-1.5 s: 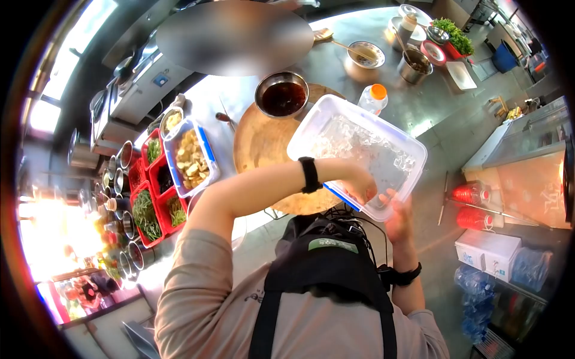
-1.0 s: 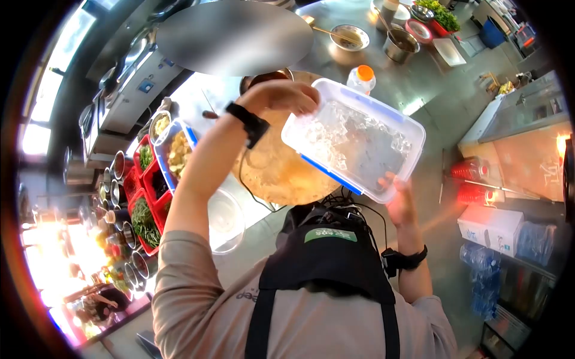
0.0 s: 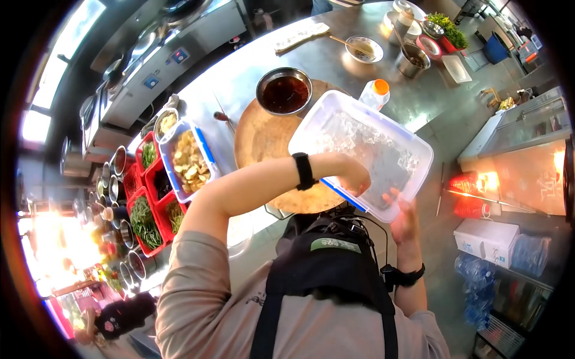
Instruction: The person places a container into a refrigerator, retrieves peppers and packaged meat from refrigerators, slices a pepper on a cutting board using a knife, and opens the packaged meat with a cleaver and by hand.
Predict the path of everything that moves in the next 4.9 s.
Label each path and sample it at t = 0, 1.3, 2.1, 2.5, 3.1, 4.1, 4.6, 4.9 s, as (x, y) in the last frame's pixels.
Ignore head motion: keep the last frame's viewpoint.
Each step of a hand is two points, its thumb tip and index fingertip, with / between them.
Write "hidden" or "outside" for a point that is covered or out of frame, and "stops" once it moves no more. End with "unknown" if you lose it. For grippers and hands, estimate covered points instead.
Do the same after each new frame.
clear plastic container with blue clips: (361, 154) (384, 315) (398, 326) (428, 326) (434, 306) (394, 314) outside outside
left hand: (355, 194)/(355, 191) (390, 260)/(390, 258) (445, 280)/(435, 285) (461, 277)/(468, 276) (462, 243)/(465, 241) (377, 324)/(391, 305) outside outside
right hand: (403, 200)/(406, 180) (361, 352)/(373, 339) (358, 345)/(363, 338) (374, 355)/(385, 342) (380, 351)/(399, 334) outside outside outside

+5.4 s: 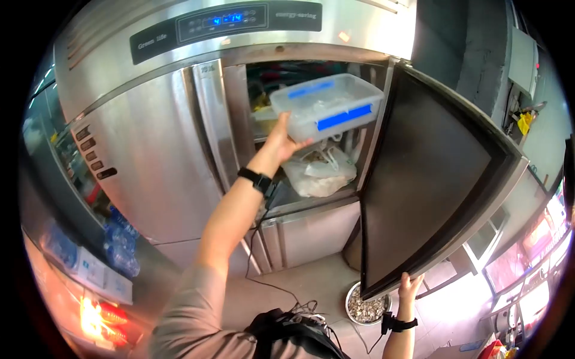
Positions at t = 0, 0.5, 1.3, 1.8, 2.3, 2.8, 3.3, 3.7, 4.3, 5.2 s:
clear plastic container with blue clips: (325, 106) (295, 90) hidden hidden hidden hidden hidden hidden hidden hidden
upper steel refrigerator door: (436, 180) (433, 178) (290, 179) hidden hidden hidden hidden hidden hidden hidden
left hand: (288, 110)/(298, 114) (263, 75)/(259, 90) (200, 344)/(191, 340) outside unknown
right hand: (402, 274)/(414, 263) (393, 276)/(408, 264) (254, 202)/(263, 195) outside unknown

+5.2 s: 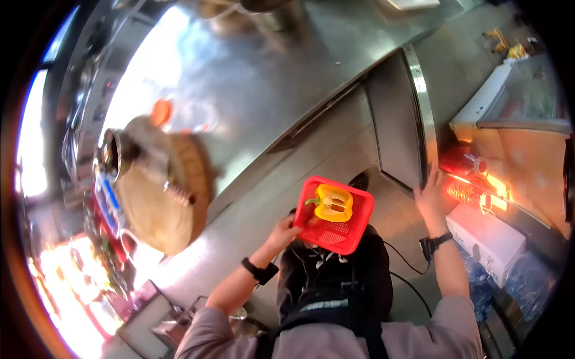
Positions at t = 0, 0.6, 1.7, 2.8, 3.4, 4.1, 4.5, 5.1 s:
steel counter fridge door: (400, 121) (334, 104) stops
small red plastic basket: (333, 215) (169, 245) (146, 196) stops
yellow bell pepper: (332, 203) (160, 244) (142, 201) stops
red pepper piece: (314, 222) (165, 282) hidden hidden hidden hidden hidden hidden
left hand: (301, 227)/(305, 219) (169, 292)/(166, 282) (305, 335)/(306, 333) (301, 354)/(302, 352) outside outside stops
right hand: (419, 188)/(437, 162) (287, 238)/(291, 224) (212, 313)/(212, 311) outside outside outside stops

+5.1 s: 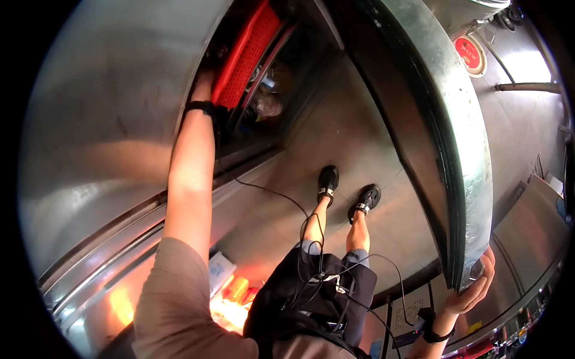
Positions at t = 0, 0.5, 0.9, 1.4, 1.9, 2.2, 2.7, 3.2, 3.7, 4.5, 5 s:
lower steel refrigerator door: (436, 139) (433, 165) (456, 235) (346, 352) hidden hidden hidden hidden hidden hidden hidden
packaged meat: hidden (220, 80) (302, 217) (345, 269) outside outside outside outside stops
left hand: (218, 60)/(213, 56) (223, 89)/(210, 84) (299, 258)/(297, 253) (325, 338)/(353, 336) outside outside outside outside outside outside outside
right hand: (484, 280)/(482, 253) (484, 280)/(480, 252) (475, 285)/(472, 263) outside outside outside outside outside outside outside outside

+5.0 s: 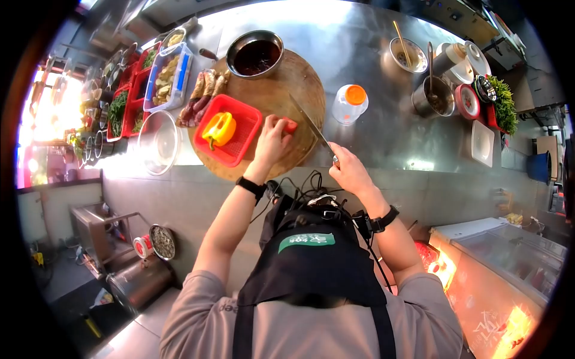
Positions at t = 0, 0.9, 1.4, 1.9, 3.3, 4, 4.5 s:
red pepper piece: (289, 127) (291, 128) (280, 131) (277, 131) hidden (283, 129) (279, 131)
cleaver with wooden handle: (313, 126) (305, 131) (296, 112) (299, 116) (315, 94) (315, 94) (296, 92)
left hand: (289, 136)/(286, 123) (291, 131)/(294, 122) (281, 140)/(279, 135) (280, 139)/(275, 127) (329, 154)/(335, 146) (280, 140)/(282, 132) (277, 138)/(278, 128)
right hand: (334, 166)/(331, 144) (334, 166)/(331, 149) (318, 145)/(314, 130) (323, 153)/(320, 133) (339, 148)/(341, 140) (432, 122)/(439, 104) (305, 137)/(304, 115)

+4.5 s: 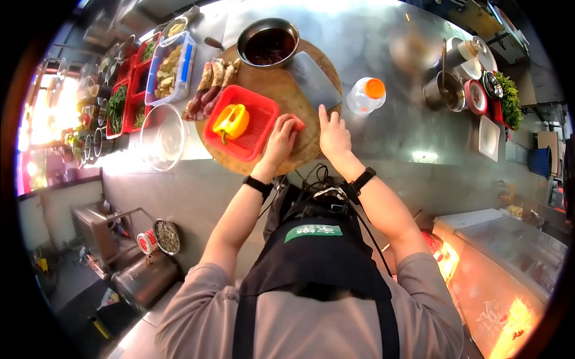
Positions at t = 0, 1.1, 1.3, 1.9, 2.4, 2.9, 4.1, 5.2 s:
cleaver with wooden handle: (316, 84) (306, 123) (307, 126) (302, 120) (301, 116) (306, 127) (303, 122) (304, 129)
right hand: (324, 130)/(323, 108) (349, 161)/(347, 153) (349, 164)/(345, 153) (337, 155)/(335, 147) (340, 155)/(337, 148) (343, 166)/(340, 154) (336, 159)/(333, 152) (338, 169)/(334, 157)

